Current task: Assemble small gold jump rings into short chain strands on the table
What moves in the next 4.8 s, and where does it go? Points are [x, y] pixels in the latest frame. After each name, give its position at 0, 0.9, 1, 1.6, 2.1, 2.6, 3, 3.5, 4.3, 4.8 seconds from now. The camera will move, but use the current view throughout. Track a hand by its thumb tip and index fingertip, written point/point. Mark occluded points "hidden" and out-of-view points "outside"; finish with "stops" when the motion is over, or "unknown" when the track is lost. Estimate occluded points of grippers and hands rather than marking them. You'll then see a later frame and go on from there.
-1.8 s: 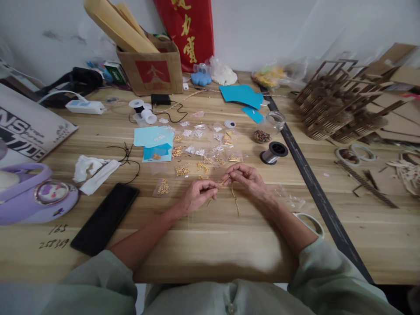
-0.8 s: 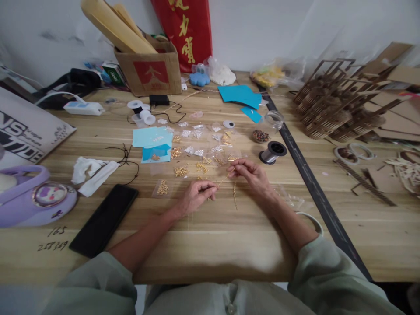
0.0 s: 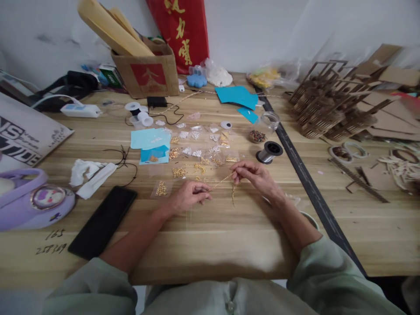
gold beaded chain strand: [230, 177] [222, 229] [222, 236] [220, 188] [224, 186] [223, 209] [221, 195] [224, 194] [226, 189] [227, 186]
left hand: [213, 197]/[211, 192] [199, 223]/[205, 223] [200, 224]/[207, 225] [206, 211]/[202, 211] [207, 209]/[203, 207] [206, 209]/[203, 204] [207, 207]/[203, 202] [206, 194]/[207, 202] [207, 196]/[207, 200] [207, 204]/[207, 202]
right hand: [237, 170]/[231, 170] [243, 232]/[230, 236] [239, 235]/[226, 240] [228, 181]/[226, 181] [235, 178]/[230, 177] [234, 204]/[227, 205] [230, 192]/[224, 189] [235, 182]/[230, 180] [238, 178]/[233, 175] [239, 176]/[234, 173]

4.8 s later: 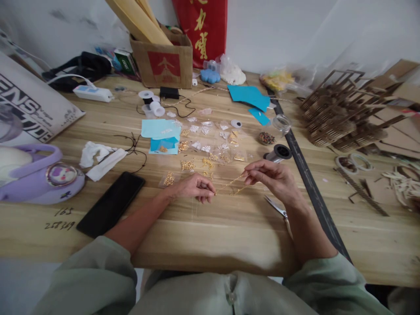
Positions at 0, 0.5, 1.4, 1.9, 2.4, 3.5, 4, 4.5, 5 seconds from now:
left hand: [216, 197]/[214, 196] [216, 197]/[212, 196] [215, 185]/[212, 193] [214, 184]/[212, 192] [218, 192]/[213, 196] [210, 202]/[205, 205] [209, 196]/[206, 200] [224, 184]/[219, 188] [222, 183]/[218, 187]
right hand: [252, 173]/[246, 170] [251, 171]/[246, 169] [252, 169]/[248, 167] [255, 170]/[251, 167] [257, 183]/[249, 179] [236, 180]/[233, 180] [237, 176]/[233, 175] [243, 175]/[240, 177] [253, 180]/[251, 181]

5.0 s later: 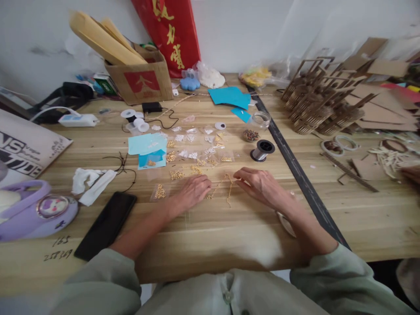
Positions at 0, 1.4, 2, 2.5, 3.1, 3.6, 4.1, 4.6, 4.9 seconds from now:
left hand: [210, 187]/[208, 192] [154, 187]/[156, 186] [157, 185]/[159, 187] [176, 185]/[178, 187] [185, 187]/[186, 190] [187, 182]/[187, 188] [184, 177]/[187, 179] [167, 170]/[170, 170] [169, 176]/[170, 177]
right hand: [237, 181]/[237, 181] [225, 205]/[224, 208] [224, 204]/[223, 206] [225, 199]/[220, 200] [227, 199]/[222, 200] [229, 198]/[225, 199] stops

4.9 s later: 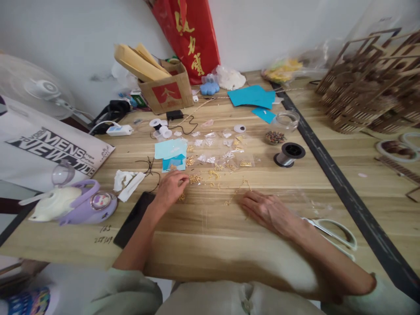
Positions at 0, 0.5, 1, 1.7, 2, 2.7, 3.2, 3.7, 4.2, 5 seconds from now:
left hand: [187, 180]/[189, 180] [202, 190]/[203, 192] [204, 186]/[203, 190] [204, 186]/[205, 187] [205, 184]/[204, 188] [205, 183]/[204, 187] [201, 186]/[199, 188] [198, 189]/[198, 186] [190, 183]/[190, 181] [188, 176]/[186, 177]

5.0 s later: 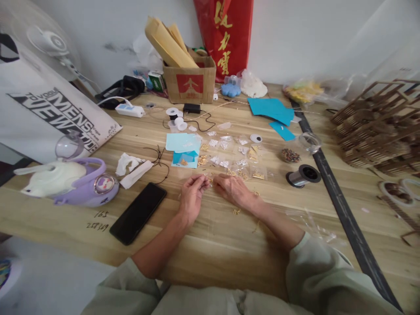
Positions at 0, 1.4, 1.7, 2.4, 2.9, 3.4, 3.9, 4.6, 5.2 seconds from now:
left hand: [206, 177]/[203, 177] [220, 198]/[219, 198] [221, 197]/[219, 198] [212, 191]/[217, 191] [210, 189]/[215, 188] [205, 186]/[210, 183] stops
right hand: [218, 184]/[217, 187] [225, 208]/[218, 207] [226, 208]/[220, 209] [230, 181]/[230, 183] [230, 178]/[230, 182] [233, 191]/[232, 193] [236, 196]/[232, 198] [231, 198]/[232, 201] [241, 189]/[240, 191]

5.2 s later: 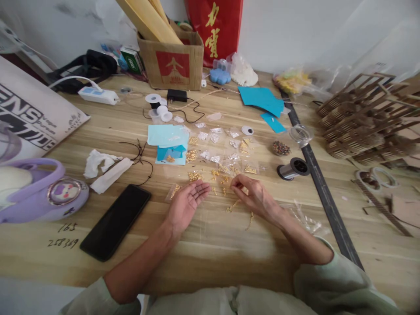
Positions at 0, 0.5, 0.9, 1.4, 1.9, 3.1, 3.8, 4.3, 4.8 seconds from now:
right hand: [234, 188]/[233, 189] [235, 189]/[230, 190] [232, 185]/[232, 190] [229, 181]/[227, 185] [237, 183]/[233, 183] [220, 180]/[216, 183] [225, 181]/[225, 184] [230, 185]/[230, 185] [235, 182]/[229, 182]

